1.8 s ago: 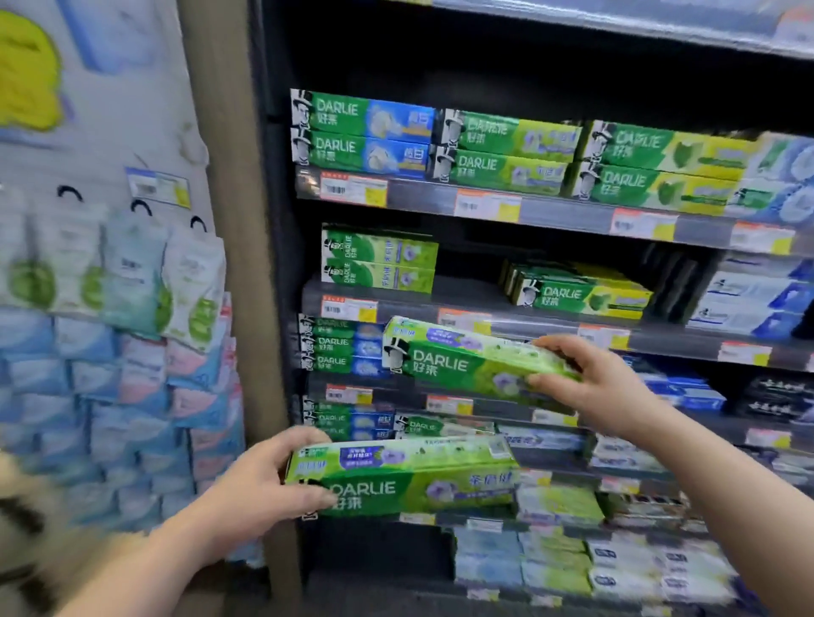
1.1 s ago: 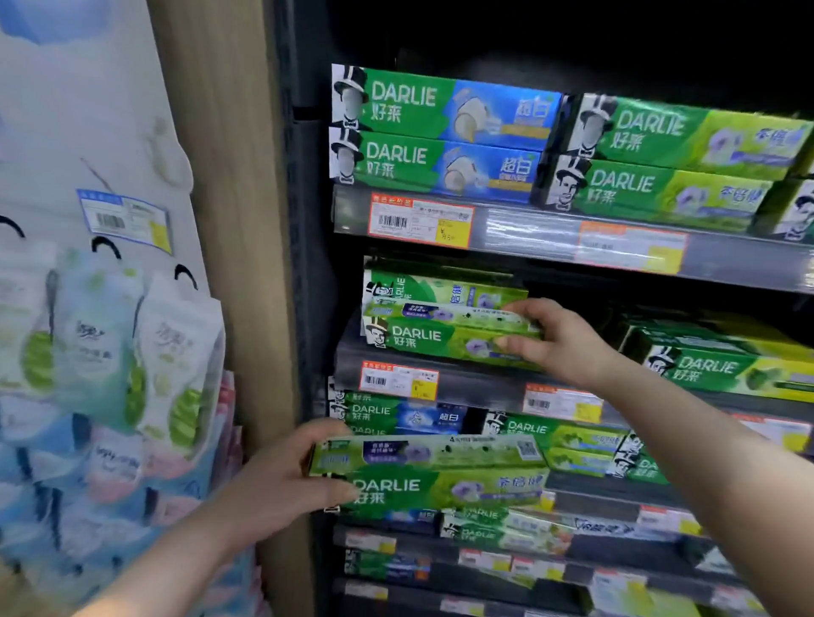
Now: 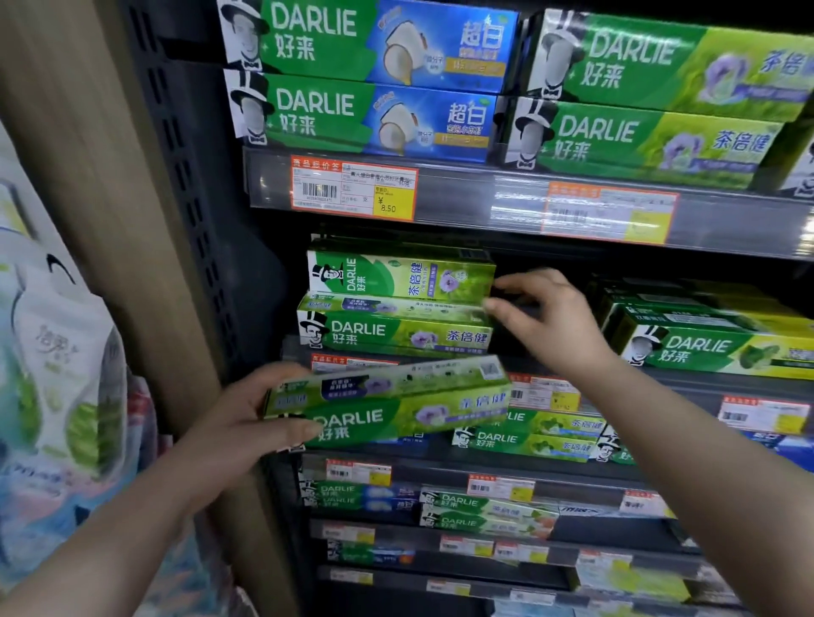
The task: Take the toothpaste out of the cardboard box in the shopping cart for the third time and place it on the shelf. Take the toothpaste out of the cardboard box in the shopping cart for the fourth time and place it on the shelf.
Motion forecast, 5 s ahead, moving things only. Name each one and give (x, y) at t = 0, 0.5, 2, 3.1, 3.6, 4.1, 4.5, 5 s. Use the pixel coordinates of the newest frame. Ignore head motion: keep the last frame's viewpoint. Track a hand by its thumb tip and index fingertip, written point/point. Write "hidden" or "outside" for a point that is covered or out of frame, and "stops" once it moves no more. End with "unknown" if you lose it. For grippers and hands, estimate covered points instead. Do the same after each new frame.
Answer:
green Darlie toothpaste box: (388, 402) (410, 293) (403, 286) (408, 283) (408, 283) (408, 283) hidden hidden
left hand: (326, 462)/(324, 387) (354, 300)/(345, 267) (335, 310)/(335, 296) (360, 332)/(318, 277) (369, 540)/(334, 485) outside unknown
right hand: (483, 305)/(490, 284) (543, 320)/(543, 312) (475, 323)/(493, 346) (494, 343)/(509, 310) (515, 533)/(509, 444) outside outside outside

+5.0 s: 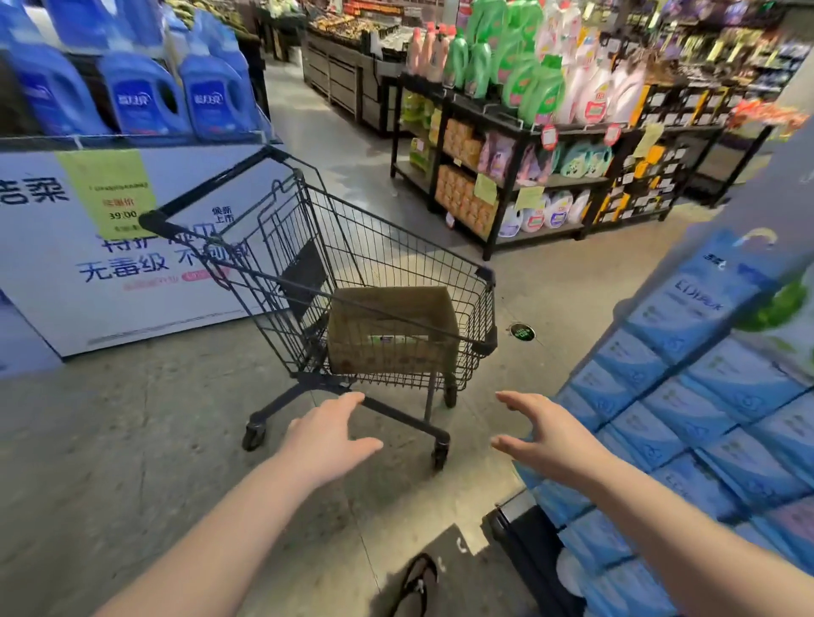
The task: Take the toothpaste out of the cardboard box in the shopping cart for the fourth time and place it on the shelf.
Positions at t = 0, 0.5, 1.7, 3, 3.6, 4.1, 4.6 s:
green Darlie toothpaste box: (397, 338) (397, 338) (398, 328) (407, 306) (415, 290) (431, 242) (505, 245)
green Darlie toothpaste box: hidden (401, 347) (401, 347) (403, 347) (399, 313) (399, 257) (446, 252)
left hand: (385, 436)/(365, 387) (374, 307)/(360, 291) (378, 286)/(375, 275) (382, 348)/(383, 344) (381, 316)/(385, 310) (376, 258)/(387, 251) (421, 245)/(432, 232)
right hand: (486, 434)/(492, 386) (445, 292)/(445, 275) (415, 316)/(415, 310) (420, 304)/(420, 296) (427, 288)/(428, 280) (440, 247)/(446, 238) (507, 255)/(528, 246)

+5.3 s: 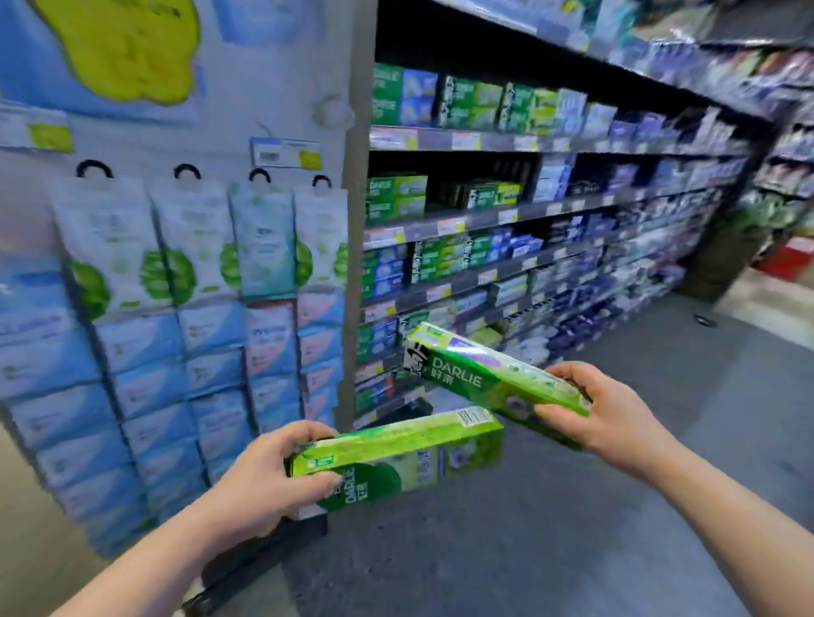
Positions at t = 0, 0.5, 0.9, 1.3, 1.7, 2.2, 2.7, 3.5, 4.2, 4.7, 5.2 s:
green Darlie toothpaste box: (497, 384) (620, 306) (591, 245) (537, 198) (469, 185) (424, 190) (420, 190) (414, 187) (423, 198) (412, 204) (413, 204)
green Darlie toothpaste box: (396, 458) (515, 352) (515, 293) (492, 263) (465, 249) (447, 231) (443, 231) (434, 195) (410, 185) stops
left hand: (339, 493)/(340, 451) (475, 355)/(471, 337) (482, 297)/(483, 279) (462, 281)/(460, 262) (443, 272)/(433, 257) (429, 251)/(412, 238) (426, 252)/(409, 242) (412, 216)/(403, 202) (385, 191)/(368, 173) (374, 206)/(364, 206) (375, 207)/(370, 205)
right hand: (535, 414)/(536, 379) (642, 341)/(650, 315) (607, 279)/(613, 259) (535, 223)/(532, 207) (461, 201)/(451, 187) (421, 205)/(411, 188) (416, 202)/(407, 187) (442, 194)/(435, 185) (434, 200)/(423, 192) (427, 198)/(429, 209) (424, 207)/(440, 210)

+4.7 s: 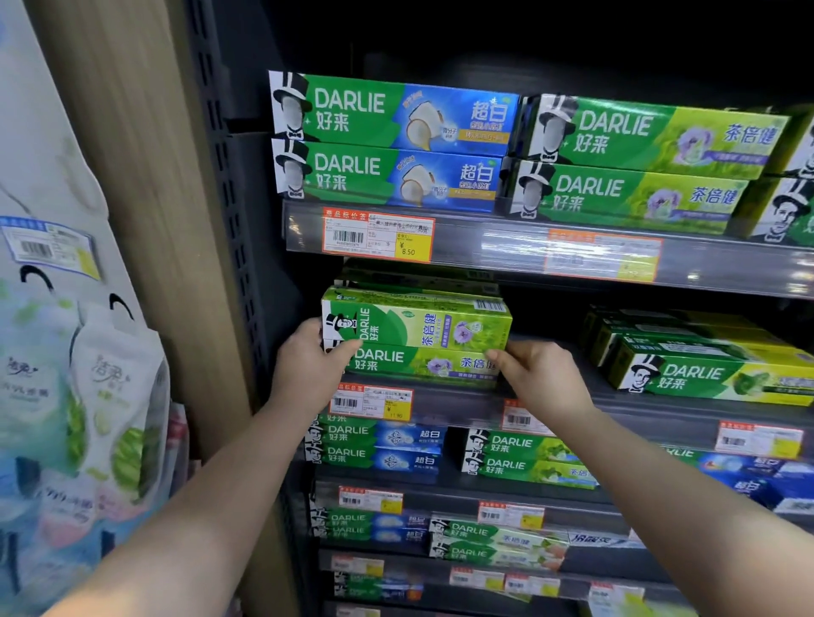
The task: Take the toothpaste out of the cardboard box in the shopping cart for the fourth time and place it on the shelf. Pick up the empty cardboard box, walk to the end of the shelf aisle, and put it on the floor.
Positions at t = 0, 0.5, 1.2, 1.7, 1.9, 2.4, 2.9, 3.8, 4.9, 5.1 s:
left hand: (355, 340)/(345, 332) (357, 342)/(356, 334) (358, 341)/(355, 333) (369, 346)/(318, 301) (370, 385)/(333, 336) outside unknown
right hand: (487, 347)/(496, 367) (477, 363)/(505, 382) (478, 359)/(499, 377) (486, 368)/(510, 331) (506, 399)/(518, 349) outside/(280, 540) outside outside outside outside

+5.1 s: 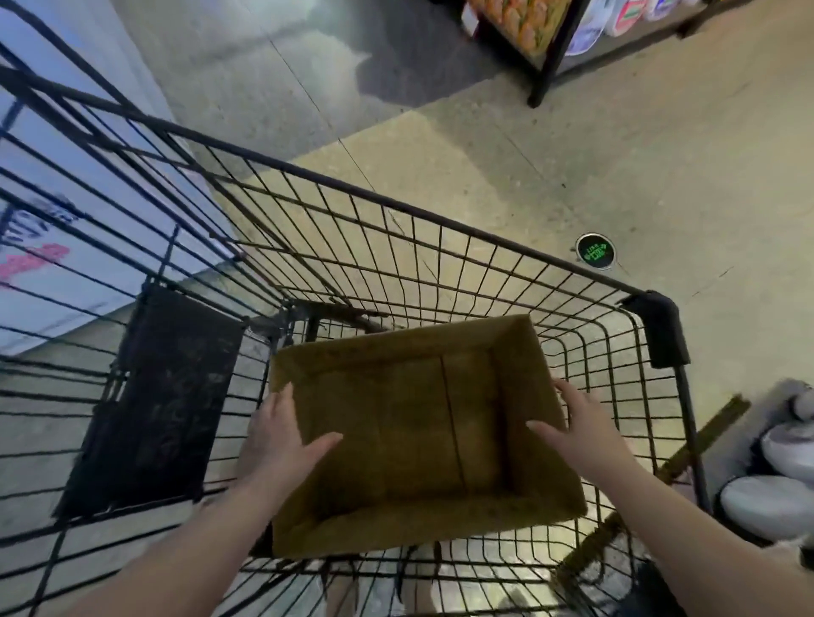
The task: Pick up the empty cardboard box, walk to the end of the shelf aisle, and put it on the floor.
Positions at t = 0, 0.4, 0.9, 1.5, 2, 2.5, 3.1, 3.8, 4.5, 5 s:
open brown cardboard box: (421, 435) (422, 435) (428, 436) (484, 469) outside hidden hidden hidden hidden hidden
left hand: (341, 428)/(285, 376) (332, 422)/(263, 385) (334, 421)/(258, 385) (327, 409)/(209, 298) unknown
right hand: (525, 423)/(550, 377) (518, 414)/(537, 381) (530, 411)/(561, 378) (750, 474)/outside unknown

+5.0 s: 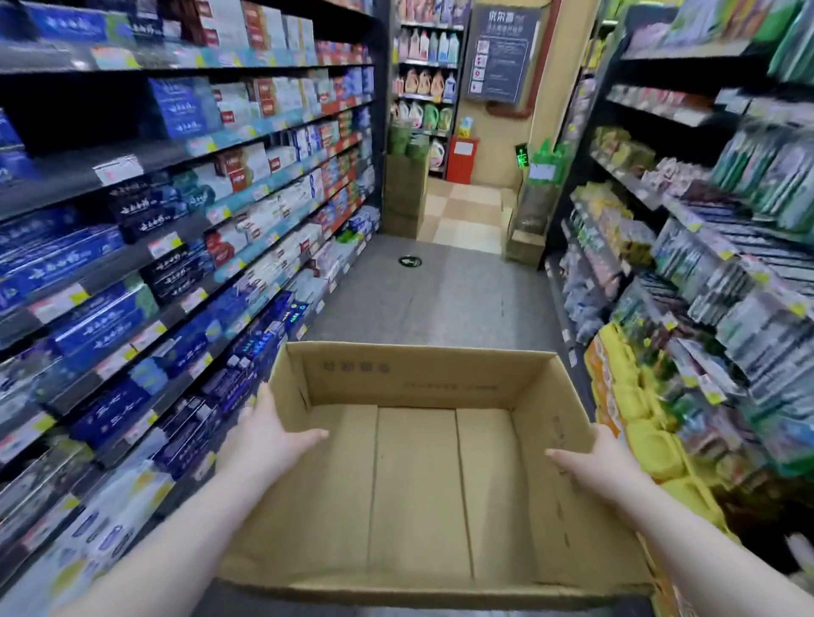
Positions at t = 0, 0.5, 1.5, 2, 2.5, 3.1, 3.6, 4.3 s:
open brown cardboard box: (427, 471) (468, 295) (457, 187) (458, 170) (455, 161) (451, 173) (440, 208) (440, 238)
left hand: (326, 425)/(259, 377) (411, 272)/(370, 248) (424, 174)/(401, 162) (431, 162)/(411, 153) (433, 154)/(417, 146) (432, 169)/(420, 162) (423, 205)/(412, 200) (424, 234)/(415, 229)
right hand: (543, 449)/(574, 435) (535, 285)/(553, 284) (493, 183)/(503, 185) (487, 165)/(495, 167) (479, 159)/(487, 161) (471, 173)/(477, 176) (459, 209)/(464, 212) (457, 240)/(462, 243)

